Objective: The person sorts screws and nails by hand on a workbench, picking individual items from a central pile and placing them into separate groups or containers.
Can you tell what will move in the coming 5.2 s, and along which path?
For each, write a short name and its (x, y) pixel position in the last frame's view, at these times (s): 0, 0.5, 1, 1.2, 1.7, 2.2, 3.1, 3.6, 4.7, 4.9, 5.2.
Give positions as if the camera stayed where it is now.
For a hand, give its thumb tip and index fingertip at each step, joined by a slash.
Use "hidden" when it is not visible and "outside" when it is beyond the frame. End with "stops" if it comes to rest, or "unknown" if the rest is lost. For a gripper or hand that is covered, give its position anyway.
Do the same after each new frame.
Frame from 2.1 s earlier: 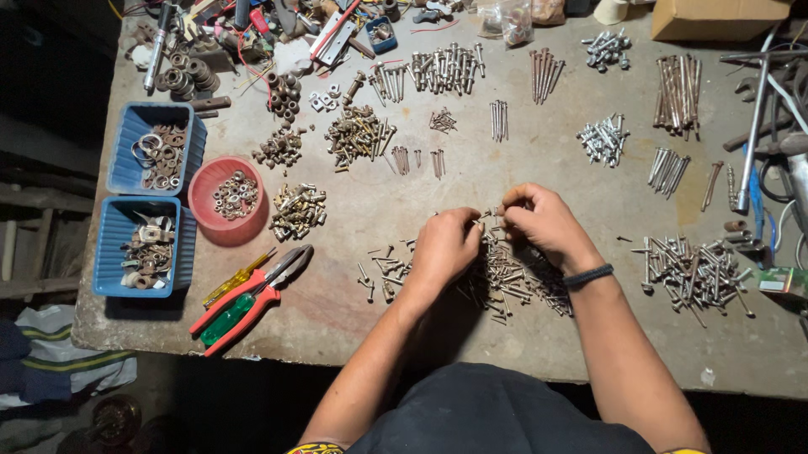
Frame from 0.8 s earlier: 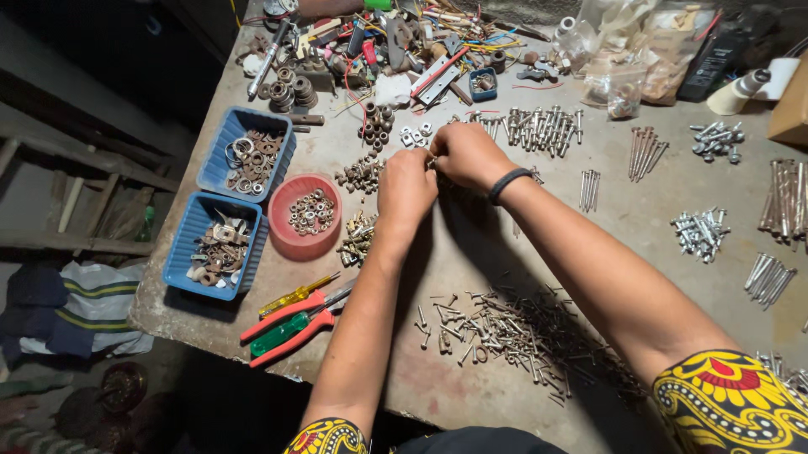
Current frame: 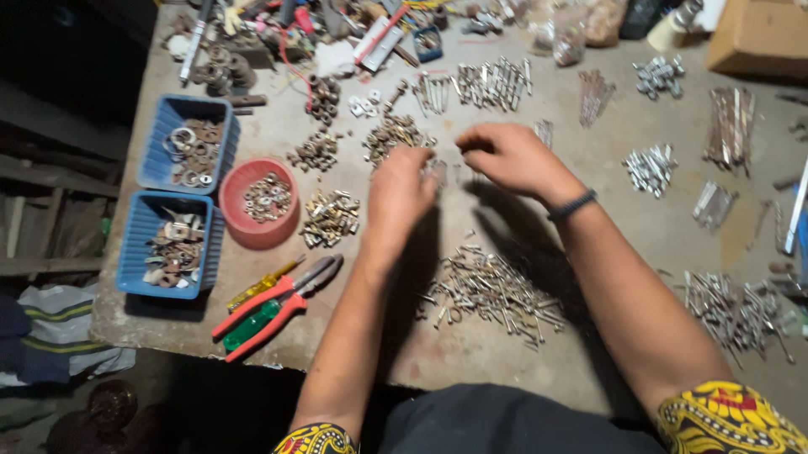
left hand: (435, 174)/(430, 157) (536, 280)/(530, 262) (564, 309)/(583, 269) (574, 308)/(583, 274) (576, 329)/(588, 282) (577, 286)/(570, 270) (591, 276)/(590, 252) (595, 277)/(588, 256) (586, 261)/(587, 251) (594, 262)/(595, 254) (602, 261)/(601, 256)
right hand: (472, 160)/(462, 145) (592, 279)/(592, 265) (617, 301)/(638, 259) (615, 299)/(631, 257) (614, 314)/(637, 259) (596, 280)/(604, 258) (625, 272)/(616, 248) (616, 273)/(611, 251) (624, 267)/(621, 246) stops

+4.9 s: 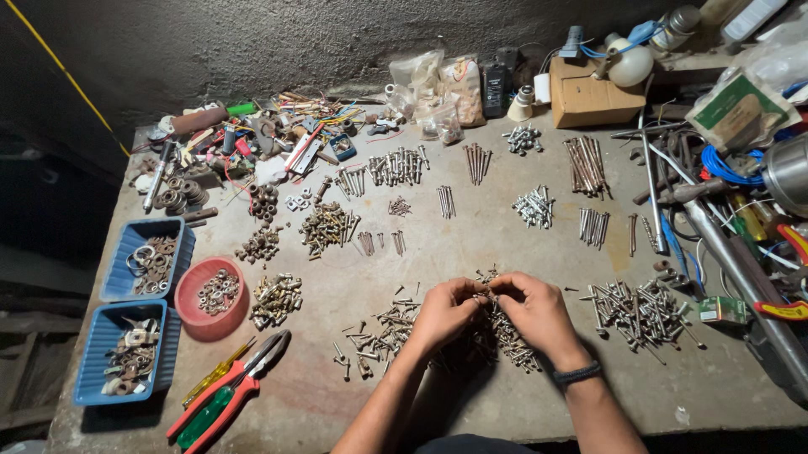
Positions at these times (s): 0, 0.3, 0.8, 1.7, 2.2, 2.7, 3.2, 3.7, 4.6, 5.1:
handful of small silver screws: (487, 294) (489, 295) (491, 288) (482, 288) (481, 287) (482, 285) (467, 289) (466, 296) (439, 284) (437, 282)
left hand: (482, 300)/(484, 294) (487, 297)/(489, 295) (492, 288)/(493, 299) (477, 295)/(478, 289) (471, 286)/(478, 279) (470, 287)/(479, 278) (440, 266)/(477, 271) (442, 263)/(478, 275) (425, 264)/(444, 262) (423, 262)/(443, 260)
right hand: (501, 296)/(497, 280) (498, 293)/(495, 279) (501, 293)/(499, 276) (488, 293)/(488, 273) (491, 291)/(491, 271) (492, 288)/(493, 271) (497, 278)/(501, 261) (478, 288)/(477, 265) (519, 281)/(516, 268) (509, 297)/(510, 285)

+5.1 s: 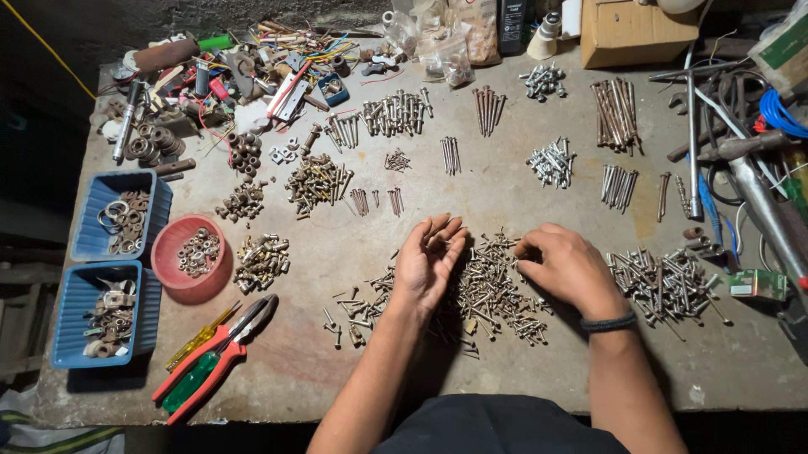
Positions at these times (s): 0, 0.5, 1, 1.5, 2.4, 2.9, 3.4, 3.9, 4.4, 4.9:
handful of small silver screws: (441, 242) (446, 246) (453, 249) (470, 255) (454, 251) (460, 249) (461, 247) (459, 249) stops
left hand: (424, 221)/(448, 218) (429, 219)/(454, 217) (438, 223)/(464, 221) (450, 223)/(483, 224) (436, 223)/(461, 222) (443, 223)/(469, 222) (449, 227)/(474, 226) stops
right hand: (521, 261)/(521, 247) (521, 260)/(518, 251) (523, 247)/(521, 227) (502, 250)/(505, 222) (524, 273)/(525, 257) (527, 280)/(528, 264) (520, 272)/(516, 261) (511, 288)/(510, 276) (534, 267)/(532, 253) (526, 275)/(524, 263)

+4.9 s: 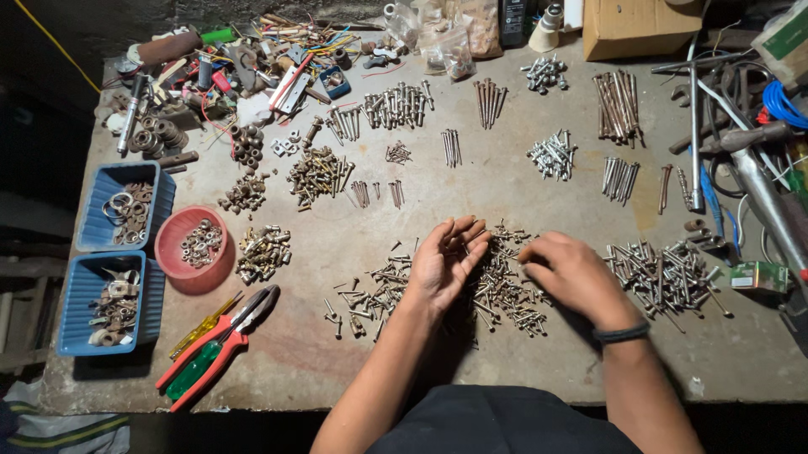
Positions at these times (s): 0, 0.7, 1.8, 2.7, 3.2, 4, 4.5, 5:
handful of small silver screws: (457, 245) (455, 243) (439, 237) (435, 231) (440, 235) (470, 238) (441, 233) (445, 235)
left hand: (446, 221)/(471, 220) (444, 222)/(470, 219) (425, 217)/(450, 210) (420, 213)/(443, 205) (425, 215)/(450, 208) (455, 218)/(483, 211) (426, 214)/(450, 208) (429, 215)/(454, 209)
right hand: (526, 266)/(524, 255) (523, 260)/(524, 251) (507, 245)/(508, 236) (505, 242)/(507, 233) (503, 249)/(504, 241) (490, 224)/(486, 210) (515, 233)/(511, 224) (514, 233)/(514, 224)

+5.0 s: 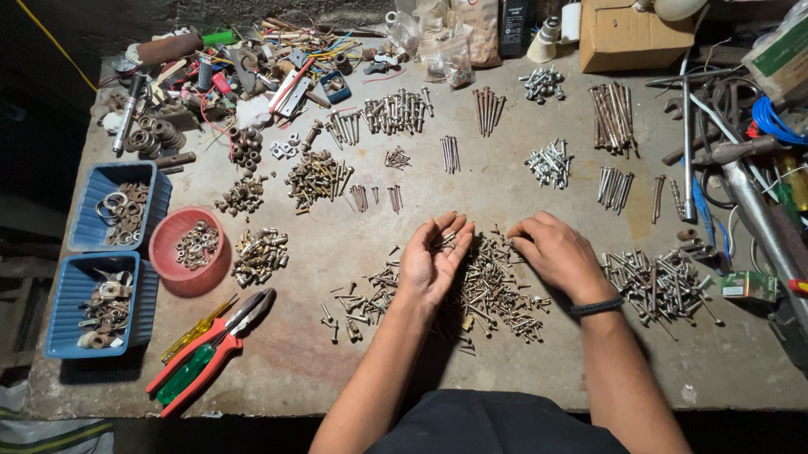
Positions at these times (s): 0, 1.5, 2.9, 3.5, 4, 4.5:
handful of small silver screws: (444, 241) (451, 241) (454, 239) (457, 243) (458, 242) (476, 244)
left hand: (429, 221)/(454, 216) (437, 221)/(463, 217) (438, 219)/(461, 217) (443, 222)/(467, 220) (443, 221)/(468, 218) (459, 224)/(485, 220)
right hand: (514, 240)/(514, 232) (507, 240)/(514, 233) (536, 249)/(536, 241) (538, 250)/(541, 242) (540, 244)/(542, 236) (541, 241)/(546, 236)

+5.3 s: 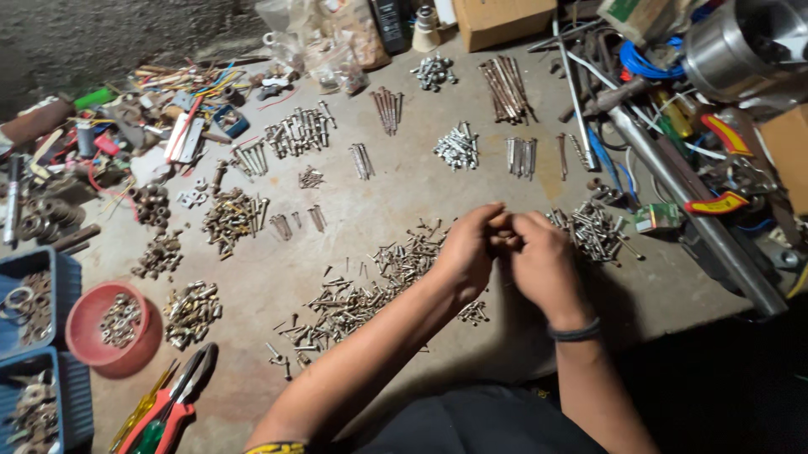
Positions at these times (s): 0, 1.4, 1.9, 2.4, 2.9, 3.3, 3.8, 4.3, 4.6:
left hand: (496, 200)/(504, 216) (420, 274)/(408, 245) (392, 295)/(383, 269) (359, 314)/(345, 290) (338, 300)/(332, 285) (320, 286)/(312, 271) (328, 289)/(322, 283) (326, 286)/(320, 281) (328, 273)/(317, 269)
right hand: (509, 237)/(501, 220) (501, 242)/(497, 231) (446, 288)/(441, 269) (417, 279)/(410, 259) (393, 282)/(389, 273) (354, 289)/(351, 278) (361, 265)/(361, 256) (367, 268)/(366, 258) (352, 270)/(353, 262)

